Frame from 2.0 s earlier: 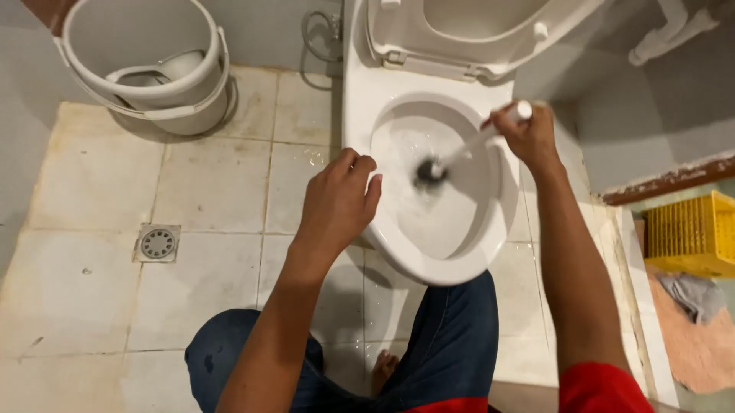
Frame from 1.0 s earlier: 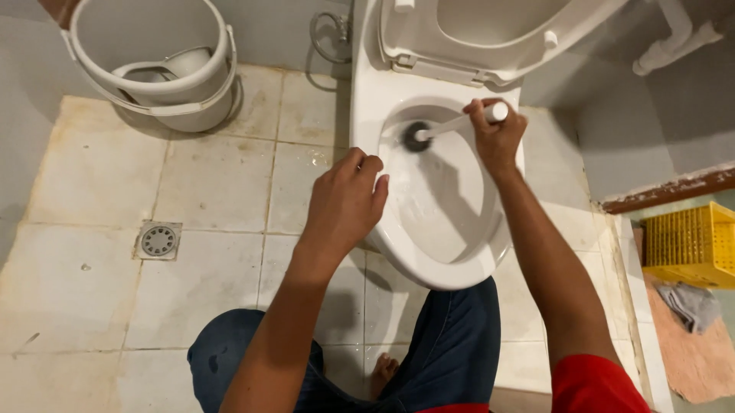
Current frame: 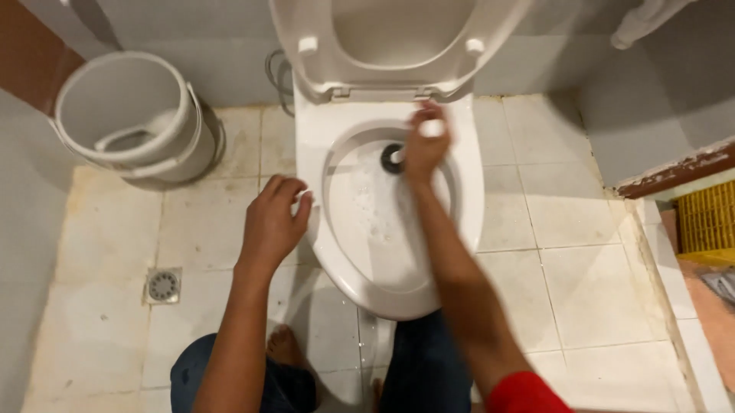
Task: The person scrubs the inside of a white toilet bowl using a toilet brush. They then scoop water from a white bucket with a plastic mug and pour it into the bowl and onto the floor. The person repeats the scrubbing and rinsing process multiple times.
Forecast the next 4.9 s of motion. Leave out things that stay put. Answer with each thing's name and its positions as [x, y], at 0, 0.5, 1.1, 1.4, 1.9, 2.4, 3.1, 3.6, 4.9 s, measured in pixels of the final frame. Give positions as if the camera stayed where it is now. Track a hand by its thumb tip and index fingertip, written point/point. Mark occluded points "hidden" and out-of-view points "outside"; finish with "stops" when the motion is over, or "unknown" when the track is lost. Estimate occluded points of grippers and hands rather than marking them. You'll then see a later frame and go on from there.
white toilet brush with dark bristles: [407, 148] [393, 165] [404, 188] [421, 232] [345, 222] [377, 211] [378, 251] [396, 211] [385, 241]
left hand: [307, 196]/[304, 191] [314, 187]/[314, 179] [339, 211]/[324, 176] [342, 210]/[349, 178] [349, 226]/[351, 217] [387, 203]/[371, 219] [357, 238]/[338, 263] [379, 192]/[365, 212] [351, 210]/[335, 232]
right hand: [424, 115]/[427, 100] [405, 110]/[397, 106] [418, 163]/[412, 162] [447, 218]/[439, 222] [449, 217]/[445, 189] [471, 208]/[464, 205] [475, 221]/[466, 218] [456, 217]/[451, 212] [481, 221]/[474, 216]

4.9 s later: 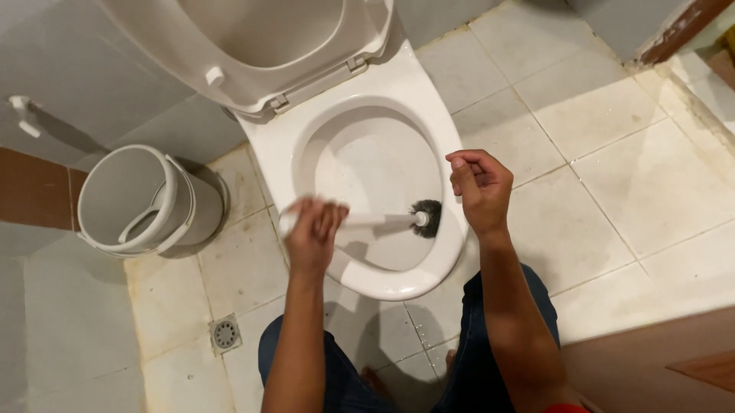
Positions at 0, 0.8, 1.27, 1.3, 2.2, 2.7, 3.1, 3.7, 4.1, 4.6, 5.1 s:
white toilet brush with dark bristles: [367, 220] [393, 240] [397, 225] [398, 222] [437, 218] [440, 206] [450, 156] [403, 154] [414, 144] stops
white flower-shaped tap knob: [18, 103] [18, 103] [18, 103] [18, 103] [18, 103] [18, 103] [18, 103] [18, 103] [18, 103] [18, 103] [53, 115]
left hand: [320, 204]/[314, 231] [438, 280]/[408, 285] [432, 317]/[410, 251] [430, 319]/[406, 246] [315, 240]/[305, 228] [304, 239]/[302, 231] [309, 230]/[295, 226] [266, 225]/[276, 233] [173, 283]/[178, 268] outside outside
right hand: [458, 159]/[449, 157] [400, 215]/[403, 226] [413, 226]/[403, 209] [417, 225]/[404, 207] [445, 229]/[437, 209] [458, 215]/[442, 195] [484, 144]/[478, 139] [434, 173]/[427, 148] [316, 231]/[326, 209] outside [49, 131]/[53, 105]

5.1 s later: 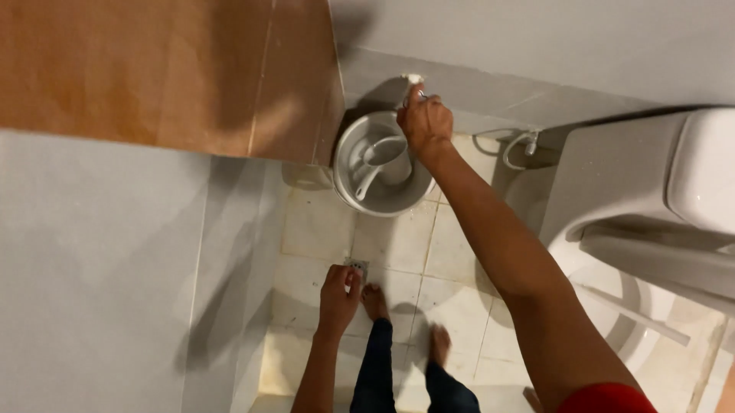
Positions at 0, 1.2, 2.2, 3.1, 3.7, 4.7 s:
left hand: [356, 274]/[355, 279] [370, 248]/[364, 240] [384, 350]/[384, 352] [348, 350]/[351, 351] [342, 348]/[339, 345] [441, 233]/[454, 190]
right hand: [402, 111]/[421, 88] [416, 138]/[420, 98] [441, 344]/[438, 344] [384, 346]/[382, 347] [409, 349]/[404, 345] [467, 242]/[486, 213]

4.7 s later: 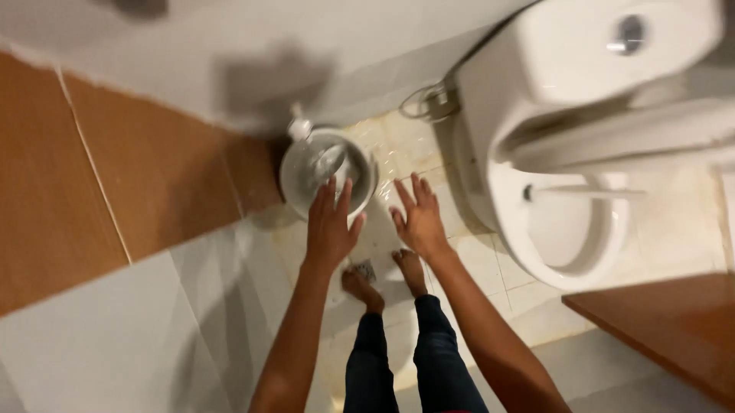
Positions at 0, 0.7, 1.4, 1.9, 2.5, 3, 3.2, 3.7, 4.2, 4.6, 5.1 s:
left hand: [362, 216]/[349, 181] [529, 302]/[530, 258] outside outside outside outside outside outside outside outside outside/[723, 264]
right hand: [394, 211]/[395, 181] [529, 304]/[544, 270] [703, 328]/[726, 297] outside outside outside outside outside outside outside outside

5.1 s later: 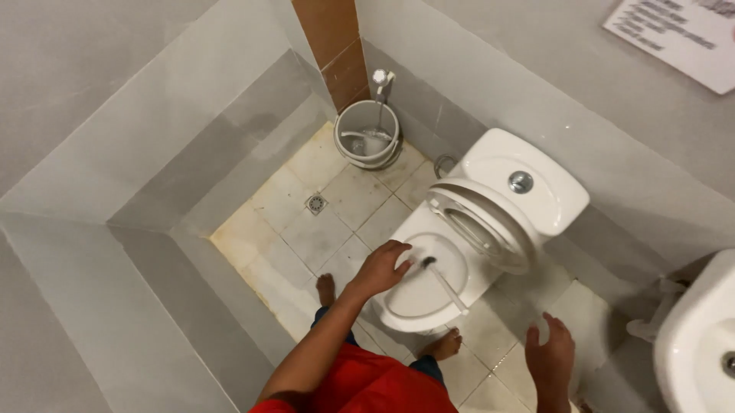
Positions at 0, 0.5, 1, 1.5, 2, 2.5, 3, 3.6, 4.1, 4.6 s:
white plastic mug with long handle: [374, 142] [374, 142] [374, 142] [374, 142] [374, 142] [374, 142] [375, 143] [363, 140] [365, 139] [412, 197]
left hand: [411, 261]/[412, 247] [305, 186]/[308, 170] [318, 130]/[322, 115] [348, 111]/[350, 110] [341, 125]/[342, 122] [338, 133]/[340, 131] [329, 144]/[330, 144] [324, 156]/[327, 155] [315, 160]/[319, 160] [317, 165]/[320, 163]
right hand: [534, 328]/[546, 314] [362, 220]/[370, 207] [343, 148]/[349, 139] [372, 87]/[387, 84] [380, 91]/[371, 82] [375, 91]/[369, 85] [353, 140]/[351, 152] [356, 149]/[365, 153] [362, 168]/[368, 170] [398, 208]/[401, 213]

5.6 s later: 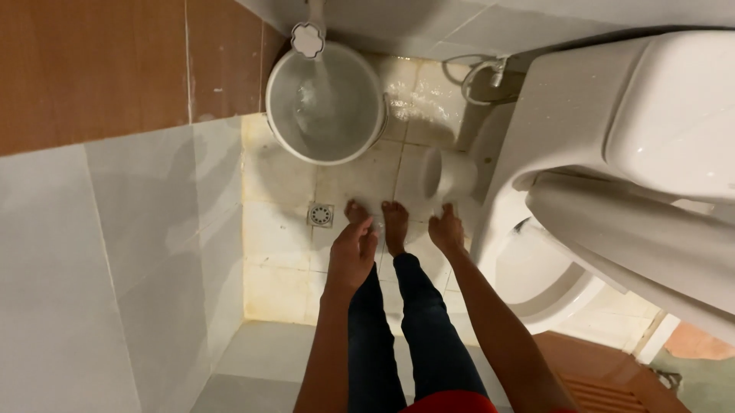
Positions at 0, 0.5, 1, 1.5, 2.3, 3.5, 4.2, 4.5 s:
white plastic mug with long handle: [446, 176] [339, 95] [313, 114] [383, 186] [409, 232] [336, 190] [317, 106] [281, 135]
left hand: [377, 233]/[372, 219] [357, 255]/[351, 243] [336, 269]/[333, 260] [323, 281]/[317, 266] [278, 343]/[276, 328] [261, 292]/[257, 276] [296, 212]/[271, 195] [301, 232]/[278, 217]
right hand: [434, 219]/[442, 208] [366, 135]/[366, 131] [344, 139]/[350, 144] [420, 219]/[426, 212] [412, 250]/[424, 246] [352, 259]/[355, 240] [336, 127]/[341, 125] [328, 144]/[328, 144]

